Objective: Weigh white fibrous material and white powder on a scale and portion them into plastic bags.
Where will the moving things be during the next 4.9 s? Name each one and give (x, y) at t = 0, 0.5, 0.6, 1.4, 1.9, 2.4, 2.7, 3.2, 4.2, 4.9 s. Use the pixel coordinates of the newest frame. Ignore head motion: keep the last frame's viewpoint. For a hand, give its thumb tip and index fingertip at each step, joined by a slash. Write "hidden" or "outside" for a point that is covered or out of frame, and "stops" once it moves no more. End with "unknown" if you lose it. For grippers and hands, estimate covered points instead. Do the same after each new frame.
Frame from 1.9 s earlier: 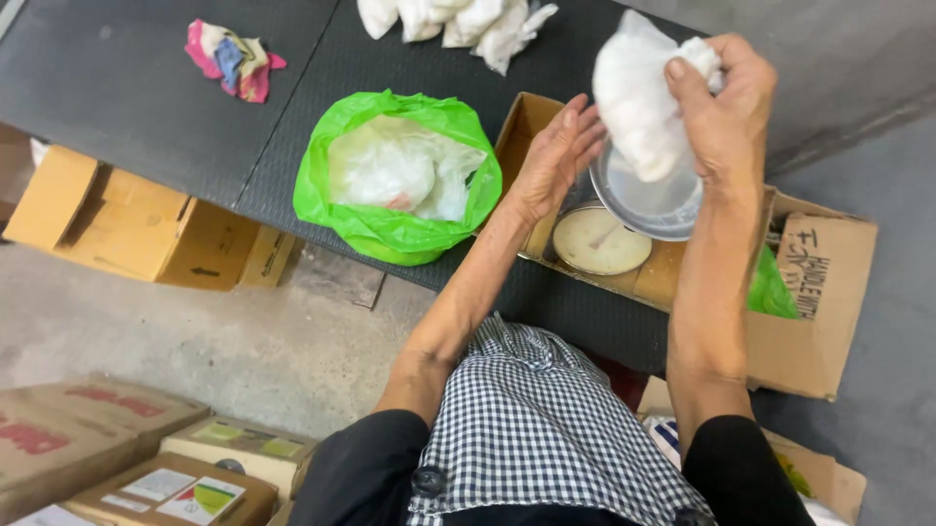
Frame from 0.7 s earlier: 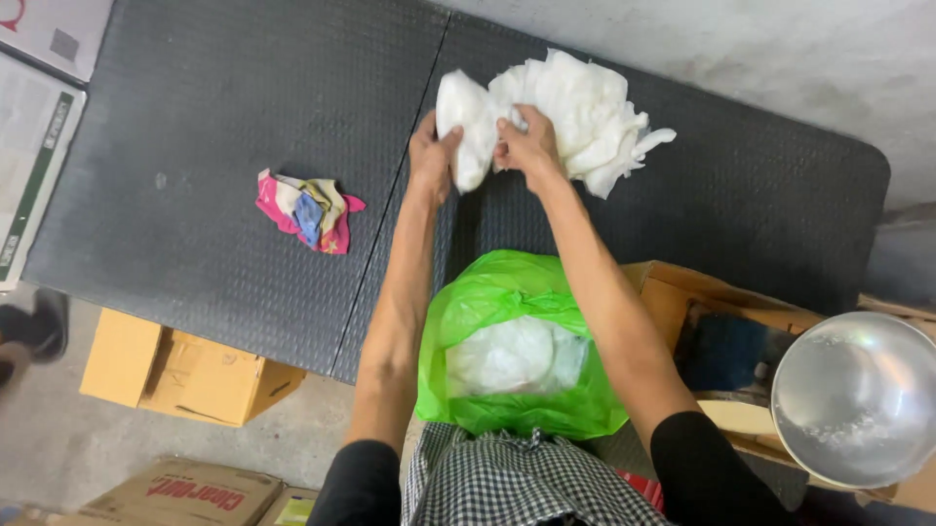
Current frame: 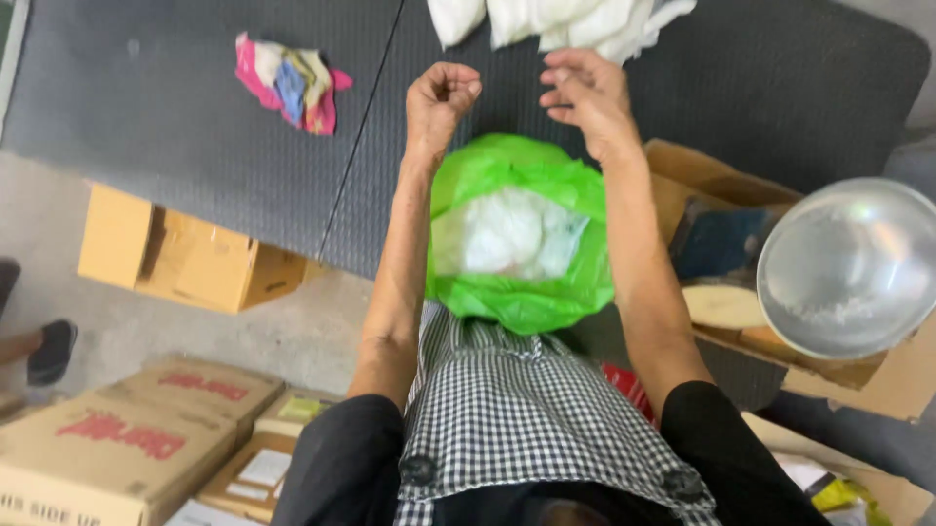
small clear plastic bag: hidden hidden hidden hidden hidden (503, 229) (507, 230) (507, 232) (486, 219) (519, 256)
left hand: (474, 89)/(470, 76) (498, 231)/(502, 209) (490, 247)/(494, 221) (495, 260)/(490, 247) (497, 267)/(502, 234) (477, 260)/(478, 238) (488, 236)/(472, 212) (488, 254)/(478, 234) (490, 219)/(495, 209) (514, 256)/(510, 240)
right hand: (557, 76)/(551, 64) (521, 189)/(514, 179) (518, 218)/(512, 195) (513, 202)/(515, 195) (507, 200)/(513, 184) (521, 280)/(515, 272) (512, 286)/(513, 266) (530, 246)/(546, 226) (504, 297)/(505, 282) (566, 251)/(572, 229)

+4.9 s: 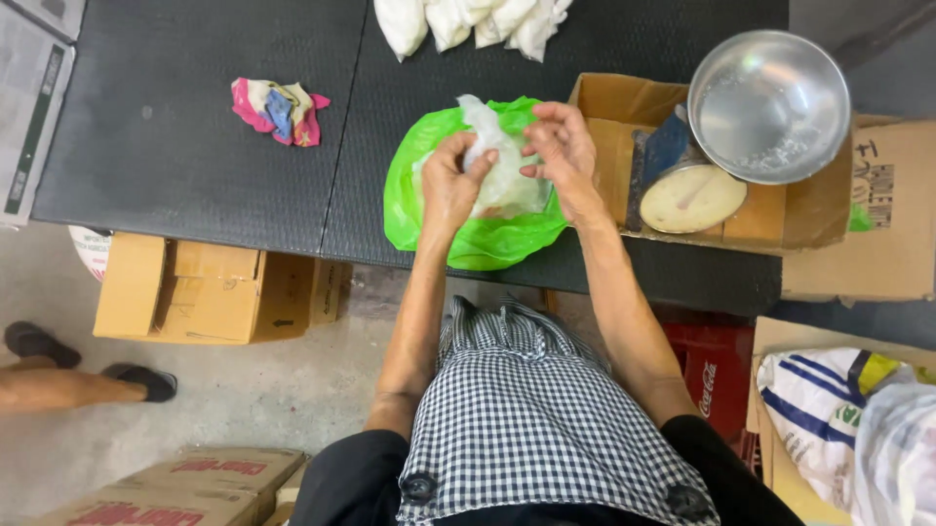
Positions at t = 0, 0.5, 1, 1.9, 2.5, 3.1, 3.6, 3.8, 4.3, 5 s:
small clear plastic bag: (494, 153) (602, 182) (651, 243) (656, 268) (659, 268) (672, 274) (675, 262) (684, 262) (723, 236) (788, 131)
left hand: (490, 153)/(483, 142) (572, 168)/(587, 172) (659, 209)/(669, 218) (670, 255)/(687, 254) (672, 278)/(668, 261) (699, 308)/(702, 291) (699, 295)/(715, 266) (706, 301)/(726, 275) (775, 279)/(788, 246) (848, 174)/(865, 134)
right hand: (532, 134)/(532, 118) (703, 191)/(683, 178) (752, 268)/(738, 255) (736, 312)/(732, 300) (773, 285)/(763, 277) (759, 277)/(758, 275) (754, 308)/(758, 281) (766, 306)/(782, 273) (842, 292)/(858, 264) (923, 187)/outside

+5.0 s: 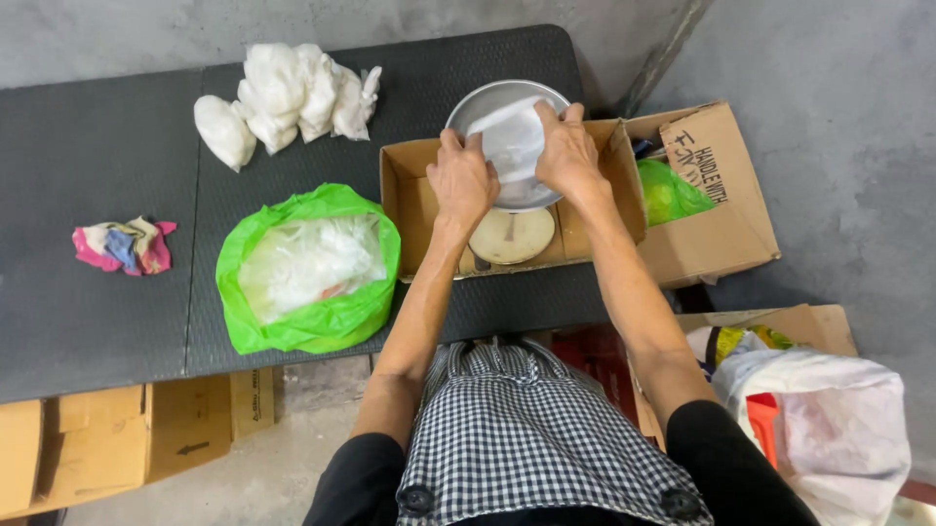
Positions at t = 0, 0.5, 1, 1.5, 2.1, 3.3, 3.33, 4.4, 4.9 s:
small clear plastic bag: (510, 142) (511, 156) (528, 127) stops
red plastic scoop: (762, 421) (762, 421) (762, 421) (762, 421) (737, 397) (762, 418) (765, 419) (770, 422) (720, 423)
white sack with blue stripes: (812, 427) (812, 427) (812, 427) (823, 431) (841, 433) (781, 409) (783, 409) (774, 398) (739, 384)
left hand: (484, 167)/(476, 135) (495, 166)/(489, 135) (638, 227)/(637, 215) (777, 423)/(805, 412) (748, 410)/(738, 355) (708, 425)/(692, 385) (709, 425)/(692, 385) (763, 417)/(742, 373) (792, 379)/(855, 362)
right hand: (551, 160)/(538, 107) (544, 160)/(541, 127) (639, 244)/(653, 217) (828, 468)/(835, 474) (748, 417)/(774, 404) (789, 448)/(803, 422) (792, 451)/(805, 424) (792, 454)/(809, 429) (729, 439)/(756, 424)

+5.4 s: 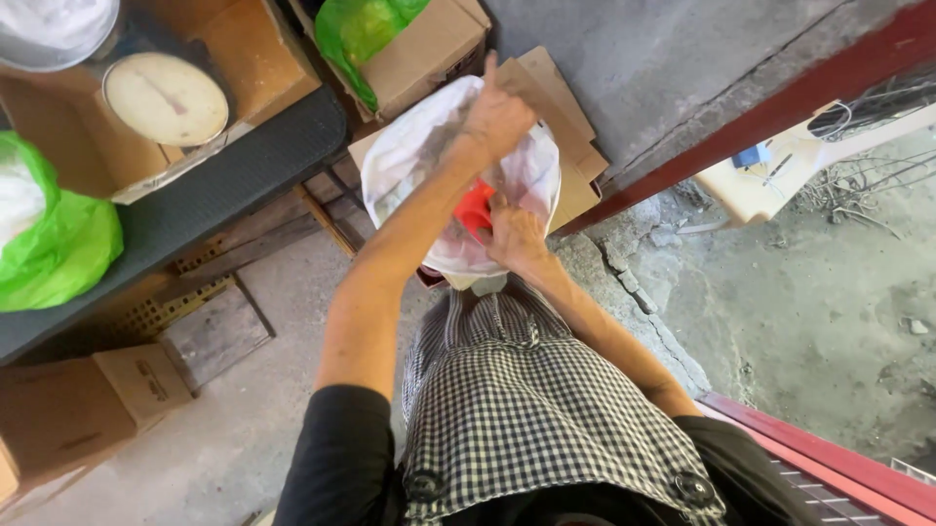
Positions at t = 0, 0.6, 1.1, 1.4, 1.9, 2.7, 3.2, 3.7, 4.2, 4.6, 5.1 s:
red plastic scoop: (474, 207) (456, 215) (512, 162) (513, 189) (507, 201) (516, 212) (491, 211) (526, 202) (536, 203) (546, 196) (555, 203)
white sack with blue stripes: (461, 178) (455, 183) (491, 170) (478, 188) (487, 195) (503, 190) (516, 185) (503, 187) (506, 184) (504, 186) (493, 193)
left hand: (513, 125)/(519, 127) (494, 107)/(519, 97) (457, 169)/(434, 106) (407, 222)/(336, 201) (439, 240)/(393, 224) (392, 231)/(384, 224) (423, 227)/(402, 216) (390, 245)/(391, 227) (422, 223)/(400, 204) (433, 213)/(421, 162) (410, 167)/(414, 140)
right hand: (475, 233)/(496, 205) (461, 235)/(481, 202) (540, 167)/(532, 147) (536, 187)/(527, 178) (529, 204)/(527, 194) (533, 217)/(525, 198) (494, 220)/(484, 195) (545, 206)/(550, 190) (560, 206)/(567, 189) (567, 202)/(577, 185) (577, 205)/(586, 190)

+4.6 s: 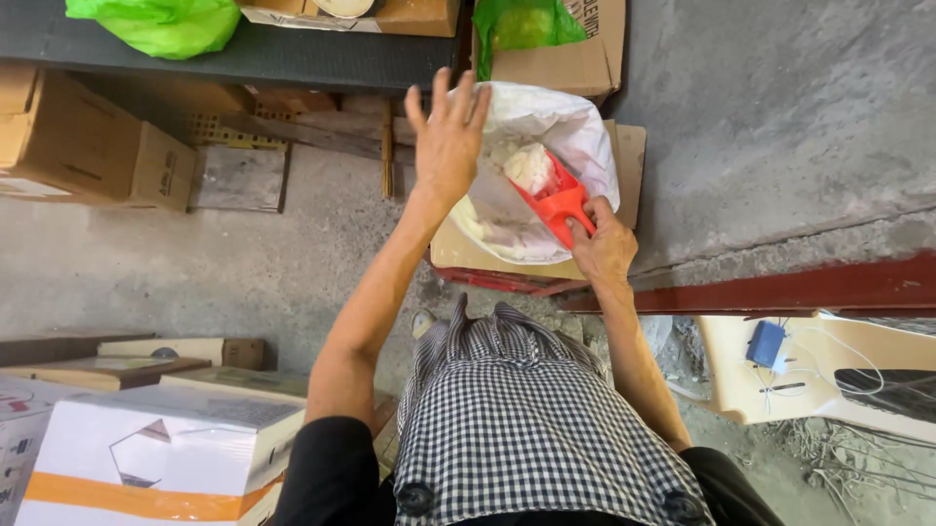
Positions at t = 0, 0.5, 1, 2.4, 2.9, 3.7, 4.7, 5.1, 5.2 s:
red plastic scoop: (551, 193) (551, 200) (555, 198) (257, 18) outside outside outside outside outside
white sack with blue stripes: (532, 169) (521, 168) (504, 169) (475, 116) stops
left hand: (462, 134)/(481, 84) (477, 94)/(495, 77) (480, 182)/(474, 178) (283, 104)/(275, 83) (296, 22)/outside outside outside outside outside
right hand: (568, 221)/(584, 214) (571, 228)/(588, 222) (574, 226)/(592, 218) (298, 39)/(305, 29) outside outside outside outside outside

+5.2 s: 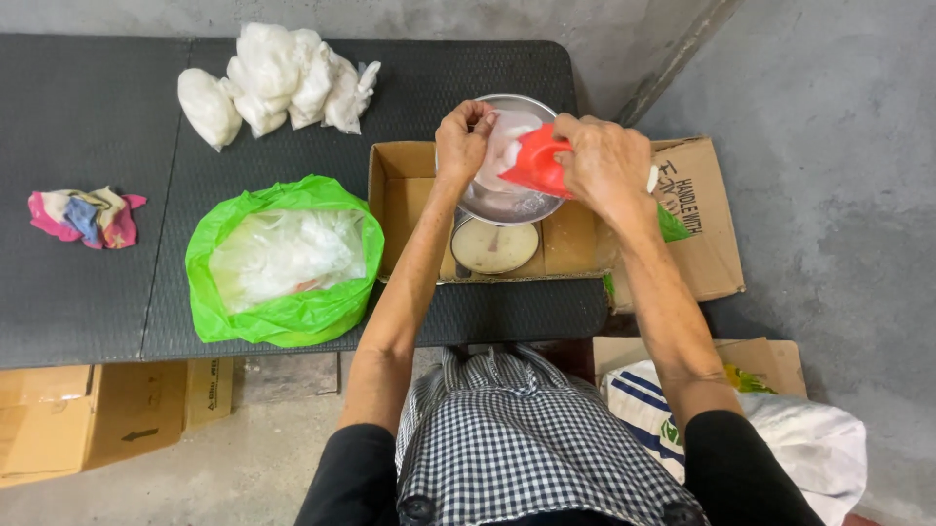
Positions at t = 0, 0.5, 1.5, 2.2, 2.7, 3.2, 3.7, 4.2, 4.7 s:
small clear plastic bag: (505, 146) (504, 153) (511, 150) (528, 128) (507, 83) stops
red plastic scoop: (538, 159) (548, 156) (561, 146) (638, 181) (834, 389) (813, 482) (731, 429) (723, 429) (709, 418)
white sack with blue stripes: (775, 443) (775, 443) (775, 443) (775, 443) (775, 443) (740, 429) (735, 421) stops
left hand: (492, 115)/(490, 114) (488, 119)/(490, 116) (498, 127)/(495, 108) (522, 132)/(518, 96) (668, 283)/(683, 254) (728, 402)/(733, 366) (675, 396)/(703, 353) (707, 404)/(717, 362) (693, 393)/(711, 369)
right hand: (564, 151)/(563, 137) (571, 145)/(569, 133) (588, 152)/(593, 139) (662, 217)/(686, 216) (852, 441)/(882, 462) outside (736, 447)/(753, 440) (741, 452)/(743, 444) (723, 440)/(732, 436)

